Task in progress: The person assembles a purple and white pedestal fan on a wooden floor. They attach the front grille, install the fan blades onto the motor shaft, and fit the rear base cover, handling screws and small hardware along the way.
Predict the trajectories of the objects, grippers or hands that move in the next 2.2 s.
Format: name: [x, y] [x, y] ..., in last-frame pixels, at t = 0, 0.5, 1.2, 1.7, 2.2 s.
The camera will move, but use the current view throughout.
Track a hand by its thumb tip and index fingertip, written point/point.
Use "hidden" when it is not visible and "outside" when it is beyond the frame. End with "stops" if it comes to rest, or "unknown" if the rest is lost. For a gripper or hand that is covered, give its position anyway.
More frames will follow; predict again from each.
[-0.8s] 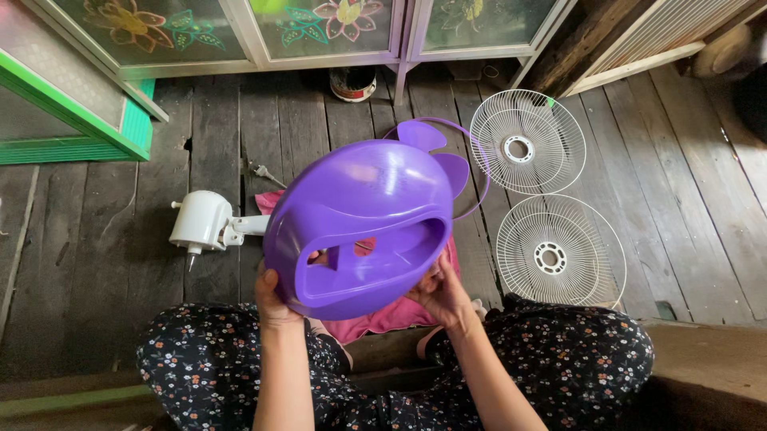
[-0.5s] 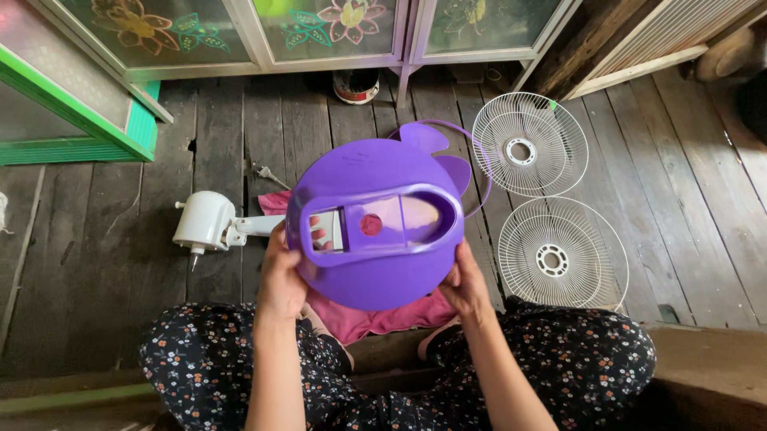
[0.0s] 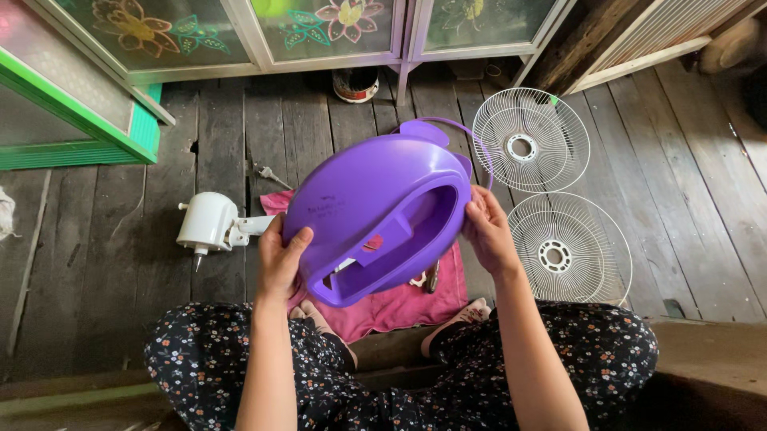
purple plastic fan base: [376, 219] [373, 202] [374, 214] [364, 207] [331, 178]
left hand: [307, 230]/[306, 221] [326, 225]/[323, 226] [342, 243]/[334, 250] [317, 238]/[309, 249] [244, 240]/[249, 216]
right hand: [477, 206]/[472, 193] [377, 292]/[371, 255] [370, 303]/[373, 298] [368, 305]/[369, 289] [416, 260]/[402, 255]

